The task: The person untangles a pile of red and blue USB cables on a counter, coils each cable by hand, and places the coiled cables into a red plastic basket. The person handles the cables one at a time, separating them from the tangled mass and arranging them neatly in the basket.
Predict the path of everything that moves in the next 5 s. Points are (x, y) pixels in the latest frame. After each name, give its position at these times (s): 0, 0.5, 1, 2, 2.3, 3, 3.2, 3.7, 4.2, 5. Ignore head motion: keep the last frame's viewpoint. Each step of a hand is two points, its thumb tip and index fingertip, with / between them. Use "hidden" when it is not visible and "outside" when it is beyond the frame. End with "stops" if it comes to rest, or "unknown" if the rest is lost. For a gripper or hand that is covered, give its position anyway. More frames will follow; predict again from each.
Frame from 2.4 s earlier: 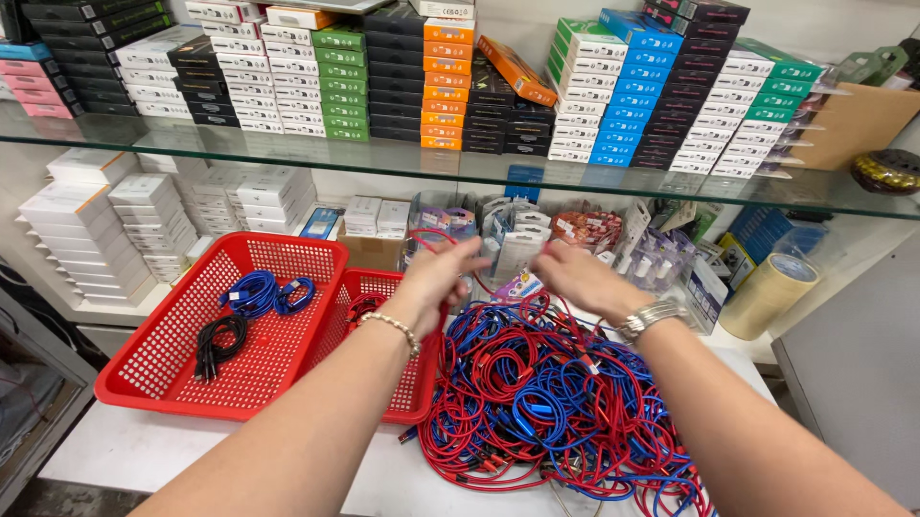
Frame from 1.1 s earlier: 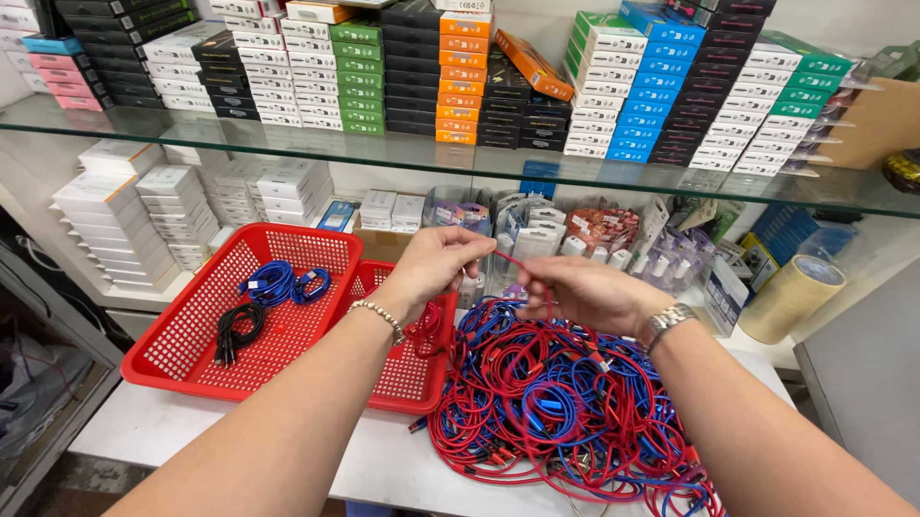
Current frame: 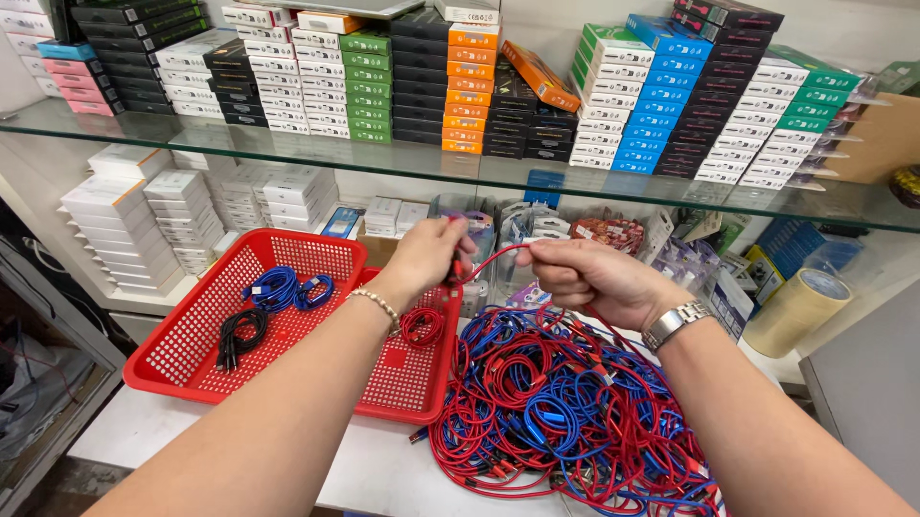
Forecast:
red multi-head USB cable: (474, 269) (433, 287) (477, 288) (474, 244) (509, 302) (476, 228) (463, 264) (496, 251) (465, 216) (437, 296)
left hand: (459, 218)/(466, 242) (418, 213)/(432, 213) (464, 244)/(485, 257) (468, 188)/(482, 192) (516, 281)/(499, 307) (430, 191)/(443, 186) (430, 189)/(442, 202) (483, 263)/(484, 275) (404, 245)/(392, 247) (463, 264)/(460, 285)
right hand: (537, 242)/(520, 266) (482, 407)/(481, 424) (528, 284)/(511, 301) (498, 306)/(490, 306) (533, 287)/(529, 307) (520, 307)/(507, 301) (528, 343)/(538, 302) (551, 244)/(558, 242) (561, 191)/(559, 218) (489, 290)/(487, 311)

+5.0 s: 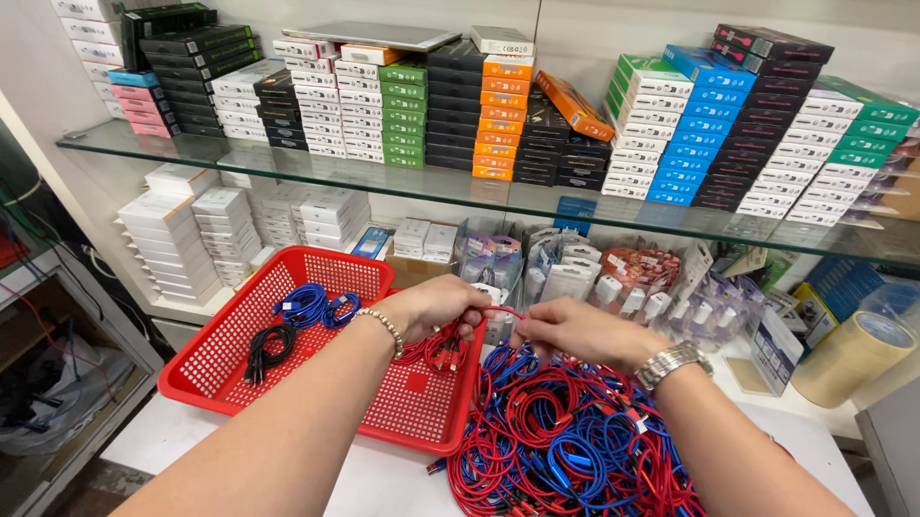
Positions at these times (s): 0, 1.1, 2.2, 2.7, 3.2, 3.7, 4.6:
red multi-head USB cable: (463, 327) (495, 329) (498, 248) (467, 321) (464, 244) (462, 318) (497, 299)
left hand: (490, 296)/(486, 317) (512, 293)/(515, 327) (479, 204)/(495, 222) (476, 303)/(453, 314) (450, 206)/(466, 212) (479, 277)/(492, 302) (487, 310)/(479, 305)
right hand: (515, 326)/(512, 346) (539, 279)/(533, 296) (534, 291)/(531, 282) (499, 321)/(488, 313) (499, 314)/(490, 306) (492, 295)/(487, 308) (509, 294)/(509, 287)

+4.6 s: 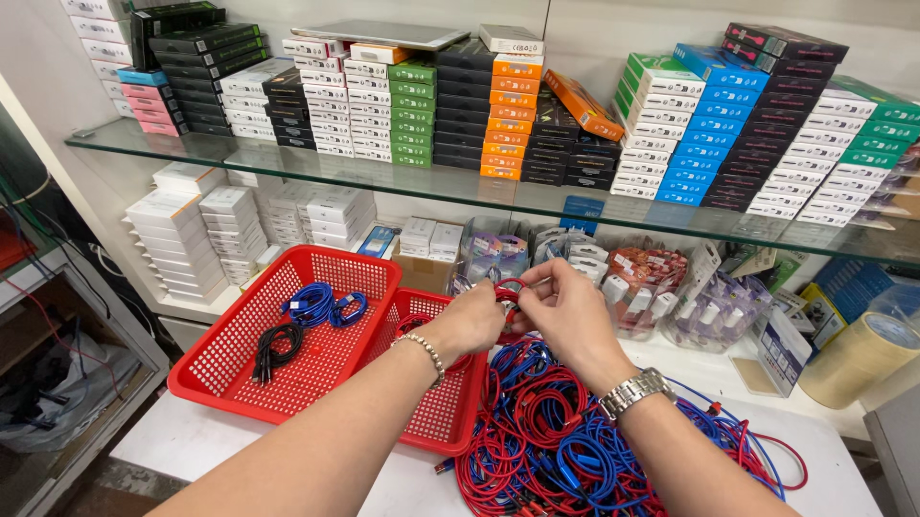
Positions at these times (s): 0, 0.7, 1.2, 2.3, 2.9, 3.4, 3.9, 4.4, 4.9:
red multi-head USB cable: (509, 299) (516, 320) (480, 336) (448, 335) (455, 336) (453, 347) stops
red multi-head USB cable: hidden hidden hidden hidden hidden hidden (565, 381) (635, 320) (622, 318)
left hand: (499, 310)/(490, 304) (513, 312)/(519, 316) (464, 336)/(461, 328) (432, 347)/(427, 342) (449, 317)/(442, 320) (558, 321)/(555, 325) (563, 356)/(560, 362) (575, 341)/(571, 343) (617, 321)/(623, 329)
right hand: (522, 294)/(522, 287) (539, 300)/(525, 312) (506, 327)/(501, 327) (452, 316)/(457, 311) (480, 313)/(481, 307) (597, 358)/(601, 366) (568, 395)/(589, 400) (672, 283)/(657, 295) (661, 288)/(646, 313)

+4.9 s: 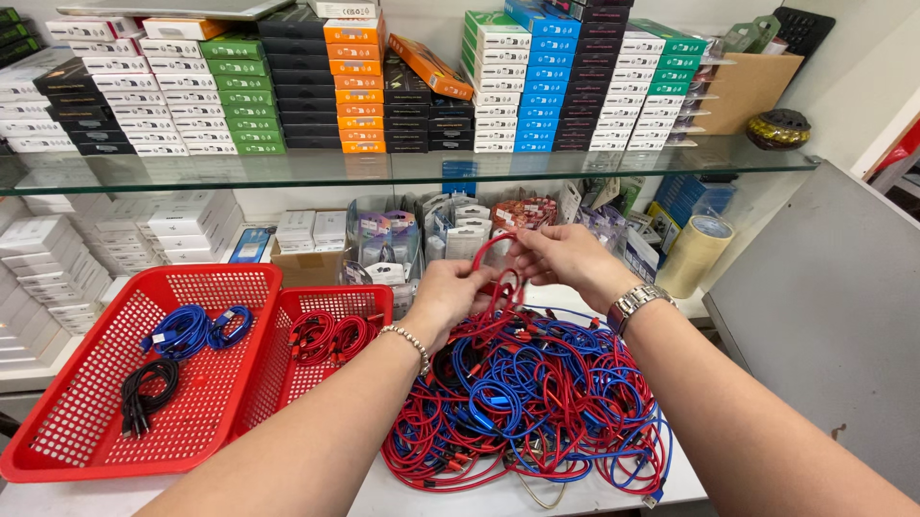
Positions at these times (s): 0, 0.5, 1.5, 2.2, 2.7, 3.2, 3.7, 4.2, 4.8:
red multi-head USB cable: (496, 266) (455, 246) (464, 236) (435, 226) (425, 227) (444, 253) (463, 268) (481, 267) (487, 278)
left hand: (492, 270)/(499, 276) (437, 245)/(446, 243) (424, 243)/(435, 245) (413, 197)/(428, 204) (403, 224)/(423, 228) (429, 251)/(440, 257) (446, 265)/(440, 274) (478, 285)/(471, 284) (472, 290)/(455, 268)
right hand: (521, 231)/(515, 256) (501, 267)/(500, 267) (559, 211)/(557, 216) (504, 263)/(507, 272) (482, 249)/(473, 267) (621, 207)/(629, 202) (497, 250)/(503, 255) (484, 224)/(472, 243) (501, 231)/(493, 244)

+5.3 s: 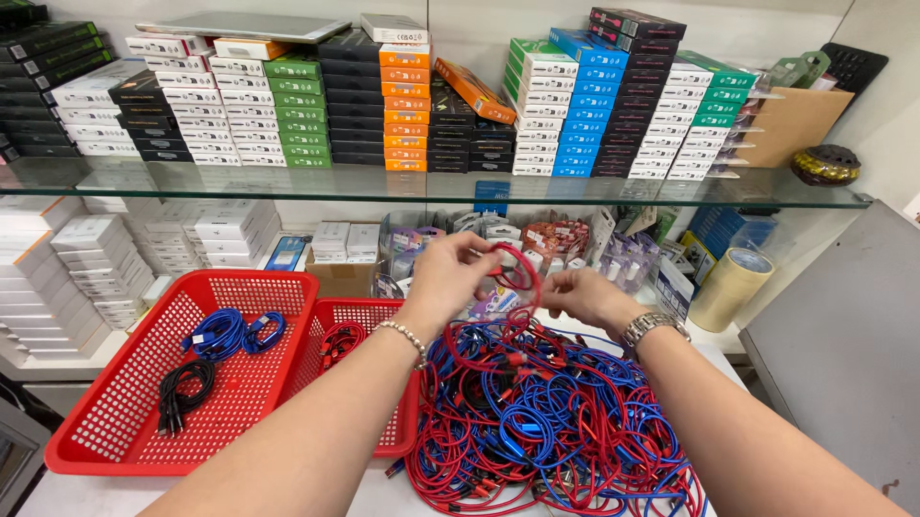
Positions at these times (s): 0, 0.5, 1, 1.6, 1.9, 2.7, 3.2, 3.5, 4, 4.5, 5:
red multi-head USB cable: (515, 283) (495, 269) (498, 295) (529, 293) (458, 272) (473, 326) (485, 320) (428, 289) (522, 283) (547, 296) (524, 271)
left hand: (499, 258)/(495, 254) (475, 305)/(470, 311) (493, 292)/(467, 278) (531, 276)/(536, 285) (414, 212)/(419, 210) (458, 287)/(464, 290) (458, 313)/(469, 319) (409, 252)/(417, 252) (450, 307)/(467, 322) (548, 296)/(540, 295) (503, 268)/(502, 280)
right hand: (534, 301)/(542, 311) (602, 274)/(620, 279) (525, 266)/(516, 262) (529, 265)/(527, 266) (529, 324)/(532, 334) (521, 333)/(515, 329) (555, 338)/(564, 317) (599, 336)/(594, 326) (657, 251)/(651, 232) (568, 285)/(552, 272) (632, 288)/(643, 287)

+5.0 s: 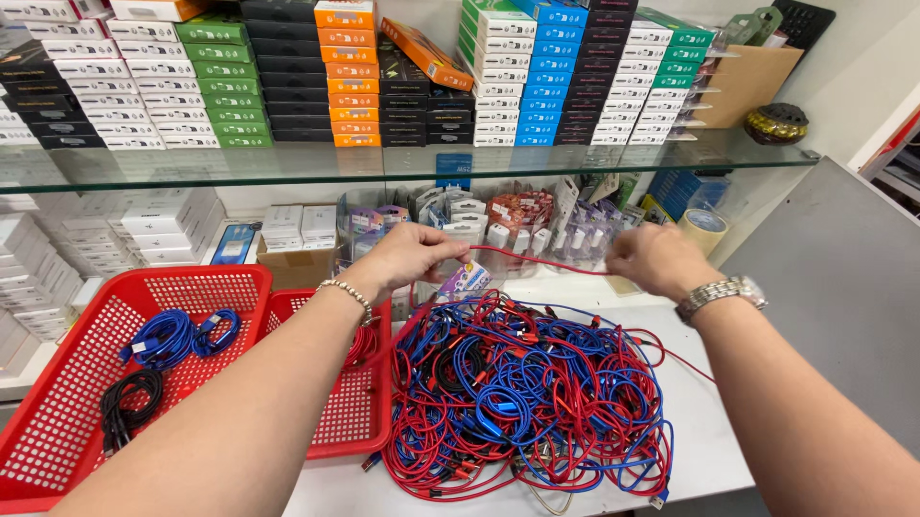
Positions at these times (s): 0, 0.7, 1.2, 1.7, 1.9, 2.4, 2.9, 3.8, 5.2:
red multi-head USB cable: (489, 250) (450, 293) (452, 257) (401, 207) (397, 207) (400, 280) (455, 236) (451, 255) (415, 230)
left hand: (467, 249)/(467, 261) (457, 266)/(448, 282) (426, 257)/(427, 285) (324, 178)/(344, 173) (320, 183)/(340, 179) (389, 254)/(401, 266) (417, 178)/(428, 187) (433, 214)/(430, 226) (367, 214)/(385, 243)
right hand: (598, 260)/(609, 258) (476, 256)/(467, 250) (533, 242)/(532, 254) (513, 281)/(518, 285) (519, 269)/(526, 272) (463, 275)/(448, 296) (482, 279)/(472, 290) (508, 292)/(494, 295) (543, 188)/(523, 213)

